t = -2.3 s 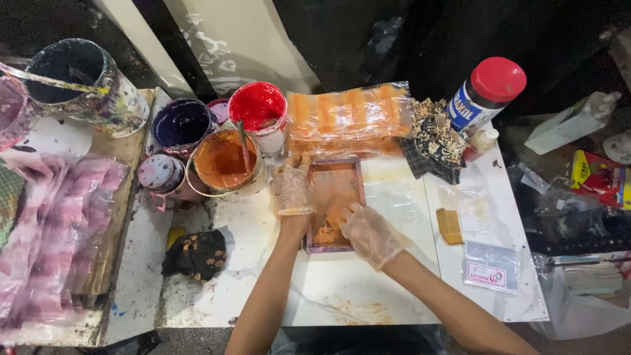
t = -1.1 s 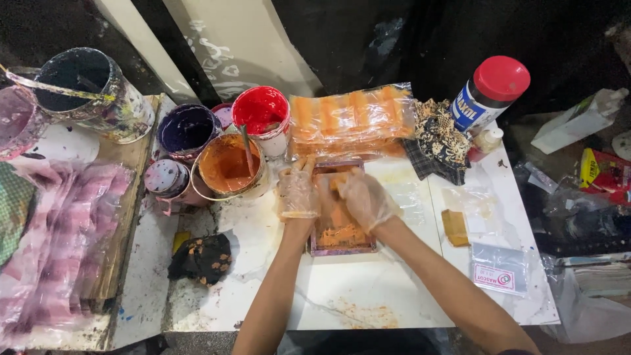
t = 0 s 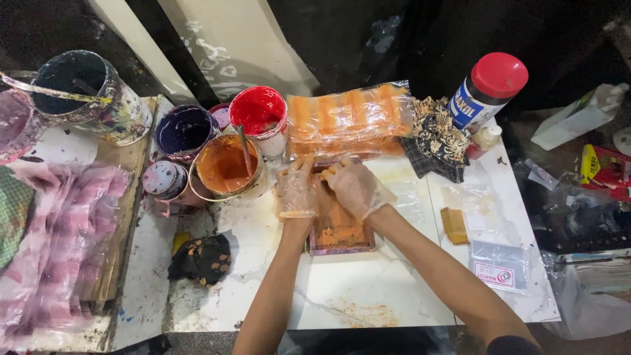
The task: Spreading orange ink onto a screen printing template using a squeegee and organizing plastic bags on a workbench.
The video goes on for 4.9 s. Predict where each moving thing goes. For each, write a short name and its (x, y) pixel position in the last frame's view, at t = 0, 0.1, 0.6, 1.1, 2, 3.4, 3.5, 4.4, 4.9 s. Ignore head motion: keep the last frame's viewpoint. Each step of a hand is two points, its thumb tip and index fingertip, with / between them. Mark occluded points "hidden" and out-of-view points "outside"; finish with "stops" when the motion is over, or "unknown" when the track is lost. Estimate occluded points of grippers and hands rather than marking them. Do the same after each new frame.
wooden screen printing frame: (340, 207) (340, 207) (338, 205) (339, 208) (340, 206) (350, 197) (354, 195) (363, 201) (366, 203)
yellow-orange squeegee: (328, 176) (331, 182) (340, 230) (336, 166) (367, 163) stops
left hand: (313, 176)/(312, 160) (312, 178)/(313, 161) (305, 180)/(312, 158) (307, 181)/(311, 158) (292, 168)/(298, 147) (298, 196)/(288, 174) (298, 197)/(288, 175) (284, 171)/(277, 195) (291, 178)/(287, 201)
right hand: (335, 178)/(331, 183) (334, 183)/(331, 188) (351, 225)/(347, 226) (344, 164)/(337, 160) (370, 164)/(370, 160) (367, 188)/(370, 191) (372, 186)/(373, 188) (389, 174)/(388, 168) (392, 188)/(391, 186)

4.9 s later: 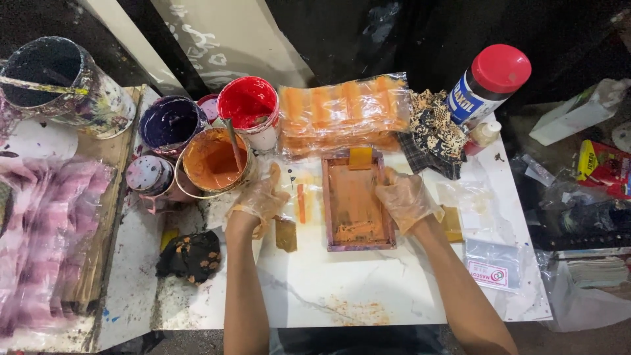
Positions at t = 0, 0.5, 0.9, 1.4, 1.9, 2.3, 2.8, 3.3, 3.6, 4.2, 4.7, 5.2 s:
yellow-orange squeegee: (361, 158) (361, 158) (361, 158) (361, 158) (361, 158) (361, 158) (361, 158) (376, 166) (368, 161) (377, 194) (382, 167) (379, 191)
left hand: (281, 174)/(277, 198) (289, 184)/(284, 199) (291, 190)/(283, 195) (286, 192)/(279, 185) (283, 197)/(279, 178) (331, 168)/(340, 144) (335, 173)/(341, 154) (341, 163)/(342, 150) (341, 161)/(340, 149) (333, 162)/(333, 154) (333, 163)/(326, 147) (328, 168)/(329, 146)
right hand: (385, 186)/(384, 184) (385, 188)/(386, 187) (384, 190)/(385, 190) (383, 184)/(385, 184) (389, 169)/(394, 162) (384, 170)/(385, 162) (413, 157)/(404, 147) (357, 157)/(354, 149) (357, 161)/(359, 159) (356, 213)/(354, 204) (364, 178)/(361, 175) (353, 202)/(356, 201)

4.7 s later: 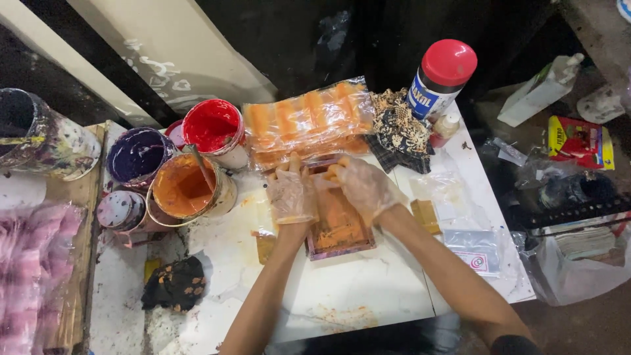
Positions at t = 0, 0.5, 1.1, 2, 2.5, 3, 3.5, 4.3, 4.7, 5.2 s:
yellow-orange squeegee: (332, 176) (334, 202) (327, 173) (333, 187) (336, 221) (336, 227) (331, 190) (317, 188) (352, 229) (334, 175)
left hand: (305, 171)/(296, 157) (300, 178)/(298, 156) (296, 169)/(289, 152) (316, 221)/(302, 178) (315, 220)/(306, 178) (313, 221)/(302, 179) (307, 218)/(299, 182) stops
right hand: (339, 182)/(336, 179) (330, 207)/(333, 206) (330, 175)/(331, 176) (327, 187)/(333, 188) (332, 219)/(334, 217) (353, 256)/(342, 229) (326, 194)/(334, 197) (321, 189)/(323, 194) (346, 222)/(346, 222) (331, 177)/(336, 180)

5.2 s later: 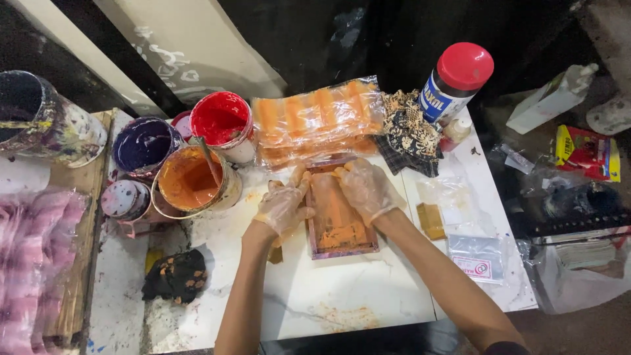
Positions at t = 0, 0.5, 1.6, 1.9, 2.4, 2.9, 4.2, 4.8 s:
yellow-orange squeegee: (341, 175) (335, 236) (358, 231) (343, 186) (340, 223) (320, 180) (341, 200) (321, 181)
right hand: (339, 176)/(343, 179) (336, 235)/(338, 240) (355, 225)/(357, 228) (343, 191)/(345, 193) (345, 201)/(354, 211) (322, 184)/(326, 183) (345, 193)/(350, 204) (327, 191)/(325, 191)

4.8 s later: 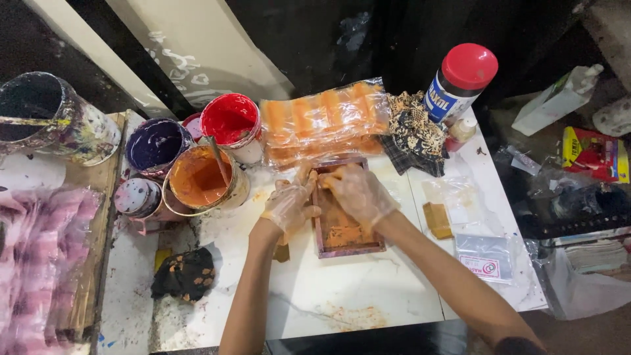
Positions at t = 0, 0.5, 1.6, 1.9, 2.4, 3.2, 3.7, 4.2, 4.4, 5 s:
yellow-orange squeegee: (327, 180) (355, 209) (339, 225) (334, 214) (337, 197) (349, 174) (341, 232) (338, 174) (345, 195) (348, 208)
right hand: (333, 190)/(331, 190) (350, 216)/(352, 216) (341, 223)/(341, 224) (341, 211)/(337, 212) (342, 199)/(341, 201) (344, 182)/(344, 188) (343, 231)/(344, 237) (346, 177)/(346, 181) (344, 195)/(341, 199) (354, 210)/(348, 214)

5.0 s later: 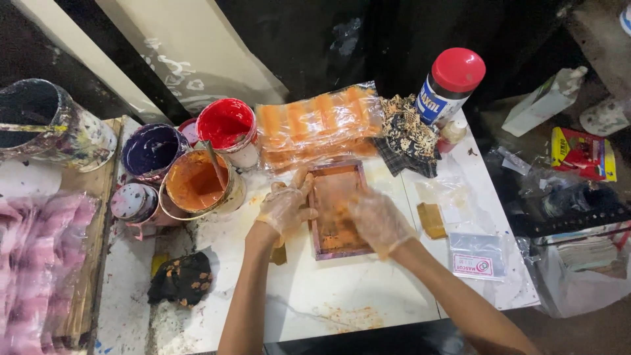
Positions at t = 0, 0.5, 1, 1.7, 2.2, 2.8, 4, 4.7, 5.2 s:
wooden screen printing frame: (342, 209) (342, 209) (342, 208) (343, 209) (343, 203) (398, 186) (361, 202) stops
yellow-orange squeegee: (344, 209) (337, 168) (341, 165) stops
left hand: (318, 215)/(313, 178) (320, 216)/(311, 177) (289, 177)/(287, 170) (304, 201)/(297, 168) (302, 199)/(297, 166) (277, 207)/(282, 186) (276, 199)/(274, 185) (285, 190)/(275, 184) (271, 200)/(271, 185)
right hand: (349, 212)/(344, 215) (344, 164)/(340, 156) (362, 181)/(367, 168) (359, 196)/(365, 196) (363, 182)/(364, 188) (414, 172)/(418, 155) (384, 179)/(385, 184) (384, 181)/(387, 185) (375, 176)/(385, 172)

